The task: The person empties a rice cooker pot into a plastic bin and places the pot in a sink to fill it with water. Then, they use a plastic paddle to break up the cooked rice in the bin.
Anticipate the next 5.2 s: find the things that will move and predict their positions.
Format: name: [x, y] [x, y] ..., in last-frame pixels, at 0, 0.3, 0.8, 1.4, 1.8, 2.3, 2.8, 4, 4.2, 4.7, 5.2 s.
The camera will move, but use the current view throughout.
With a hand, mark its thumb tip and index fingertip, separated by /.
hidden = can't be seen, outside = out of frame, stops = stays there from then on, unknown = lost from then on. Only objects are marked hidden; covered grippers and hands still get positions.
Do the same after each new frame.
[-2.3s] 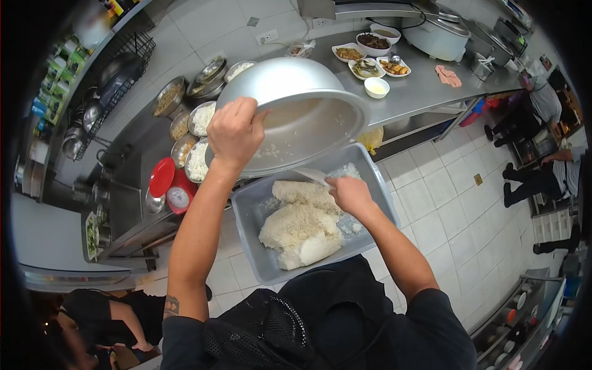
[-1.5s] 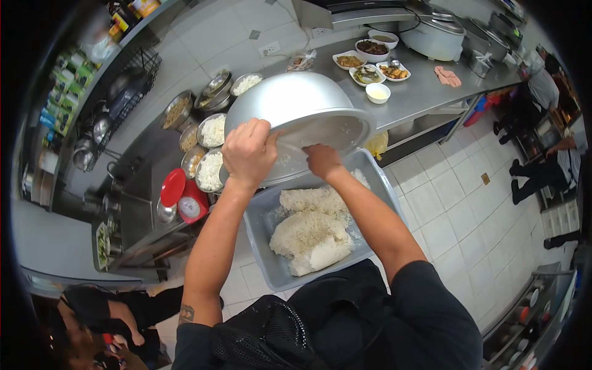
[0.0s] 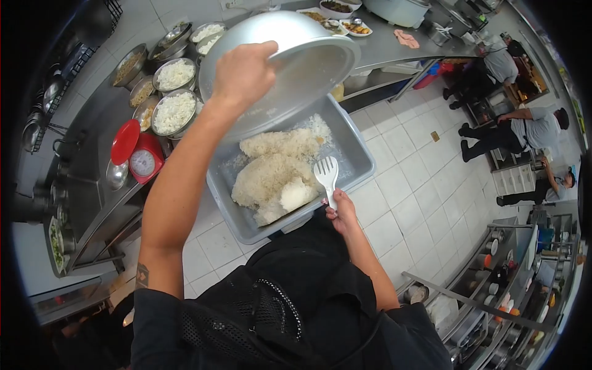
metal rice cooker pot: [279, 72] [267, 95] [128, 203] [66, 247] [75, 185] [95, 139] [99, 130] [96, 128] stops
white slotted plastic rice paddle: [328, 180] [327, 196] [325, 192] [296, 198] [263, 200] [254, 186] [191, 183] [88, 138] [85, 128] [74, 140] [50, 172]
curved metal faucet spout: [59, 145] [59, 145] [59, 145] [59, 145] [59, 145] [59, 145] [59, 145] [66, 145] [65, 136] [72, 133] [69, 127]
left hand: [276, 64]/[270, 58] [190, 115]/[185, 109] [104, 287]/[96, 275] [64, 277]/[60, 277] [60, 215]/[59, 217] [78, 172]/[78, 172] [71, 156]/[70, 155] [57, 152]/[58, 149] [57, 141]/[58, 143] [57, 142]/[62, 141] [51, 174]/[56, 168]
right hand: [335, 192]/[330, 189] [333, 207]/[329, 204] [328, 208]/[327, 205] [285, 217]/[295, 210] [248, 221]/[263, 215] [237, 199]/[251, 196] [178, 202]/[190, 205] [84, 152]/[88, 148] [82, 151]/[85, 150] [74, 161]/[75, 160] [54, 175]/[56, 168]

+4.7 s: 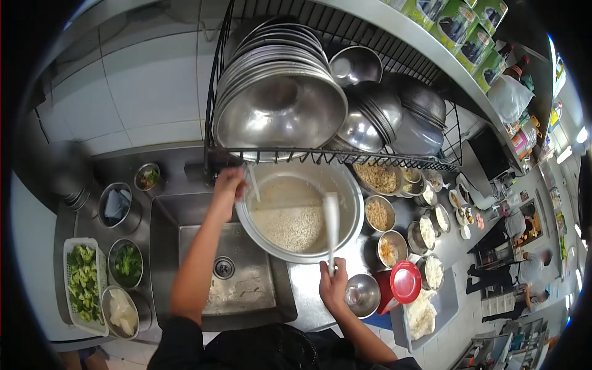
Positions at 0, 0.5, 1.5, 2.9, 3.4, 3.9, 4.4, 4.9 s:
white slotted plastic rice paddle: [331, 229] [200, 220] [195, 237] [209, 239] [303, 214] [336, 220] [417, 279] [457, 355]
curved metal faucet spout: [231, 159] [222, 142] stops
left hand: [239, 169]/[243, 174] [216, 233]/[229, 228] [207, 246]/[208, 251] [217, 250]/[221, 251] [312, 241]/[309, 232] [324, 224]/[324, 219] [315, 219]/[314, 213] [458, 278]/[465, 277]
right hand: [322, 264]/[330, 265] [229, 245]/[236, 231] [253, 182]/[255, 185] [265, 223]/[267, 216] [314, 257]/[316, 237] [335, 260]/[336, 246] [396, 317]/[403, 304] [433, 369]/[440, 368]

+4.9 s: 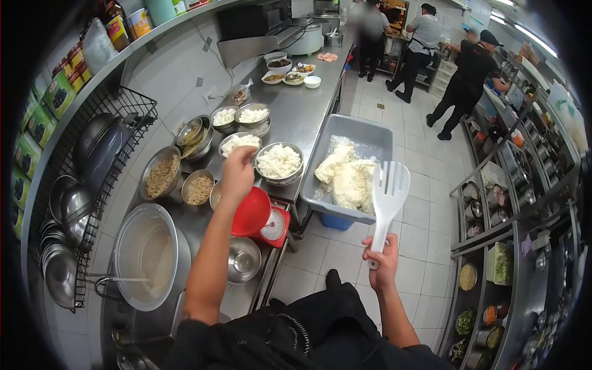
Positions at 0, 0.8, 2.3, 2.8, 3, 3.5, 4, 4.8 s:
white slotted plastic rice paddle: [387, 203] [364, 213] [376, 240] [375, 233] [382, 218] [385, 172] [360, 176] [367, 163]
left hand: [247, 161]/[253, 149] [122, 275]/[119, 272] [120, 290]/[124, 288] [150, 313]/[151, 314] [188, 328]/[188, 328] [218, 313]/[211, 315] [324, 213]/[319, 211] [360, 205]/[341, 212]
right hand: [370, 252]/[381, 239] [363, 224]/[364, 224] [374, 257]/[374, 261] [375, 246]/[374, 250] [380, 235]/[379, 236] [399, 178]/[398, 175] [370, 180]/[370, 181] [376, 165]/[375, 166]

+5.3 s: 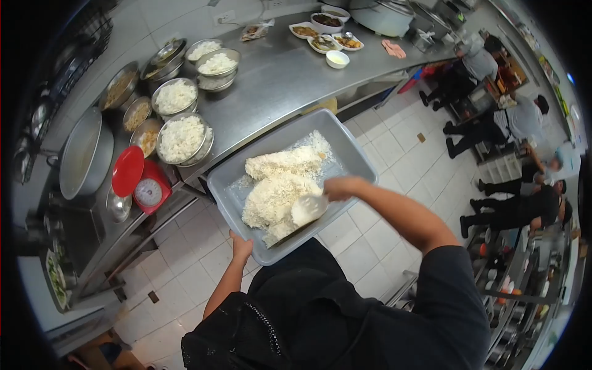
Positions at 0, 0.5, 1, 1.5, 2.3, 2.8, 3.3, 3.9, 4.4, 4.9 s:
white slotted plastic rice paddle: [312, 204] [294, 204] [305, 188] [304, 171] [294, 167] [286, 179] [255, 166] [258, 163] [257, 176] [239, 182]
right hand: [331, 198]/[332, 198] [305, 211]/[303, 207] [314, 197]/[314, 196] [322, 172]/[319, 173] [313, 169]/[303, 163] [305, 182]/[289, 176] [271, 159]/[267, 161] [274, 160]/[264, 161] [271, 181]/[265, 176] [247, 180]/[247, 178]

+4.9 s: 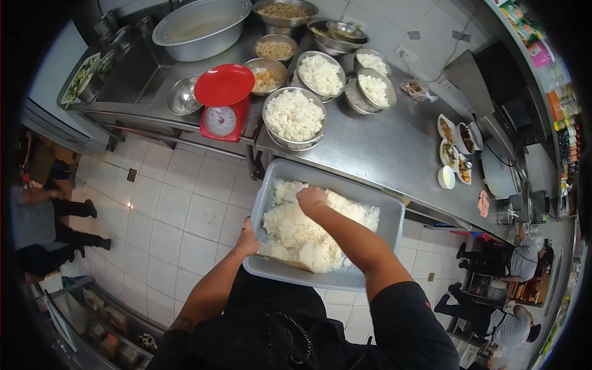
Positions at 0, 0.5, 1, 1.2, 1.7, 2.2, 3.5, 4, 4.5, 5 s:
white slotted plastic rice paddle: [295, 193] [339, 204] [309, 204] [319, 207] [296, 201] [277, 195] [285, 187] [287, 197] [299, 198] [295, 194]
right hand: [304, 199]/[304, 197] [348, 221]/[347, 207] [321, 218]/[318, 207] [331, 222]/[332, 209] [307, 212]/[307, 207] [288, 201]/[289, 197] [293, 202]/[294, 198] [292, 214]/[295, 208] [307, 206]/[310, 202] [305, 205]/[307, 201]

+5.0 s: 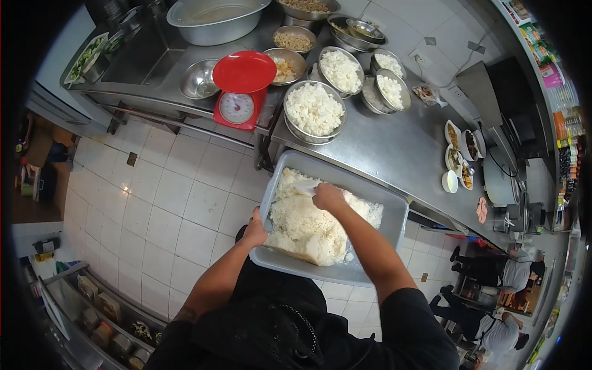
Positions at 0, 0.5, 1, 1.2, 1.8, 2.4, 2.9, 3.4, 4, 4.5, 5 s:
white slotted plastic rice paddle: [306, 187] [307, 204] [324, 201] [364, 206] [358, 208] [337, 210] [332, 184] [342, 192] [356, 196] [344, 204] [327, 195]
right hand: [316, 199]/[318, 195] [318, 216]/[317, 208] [339, 220]/[338, 206] [374, 218]/[370, 210] [369, 225]/[367, 215] [343, 229]/[343, 218] [342, 196]/[339, 190] [352, 203]/[348, 198] [368, 202]/[363, 198] [363, 218]/[354, 208] [332, 215]/[334, 204]

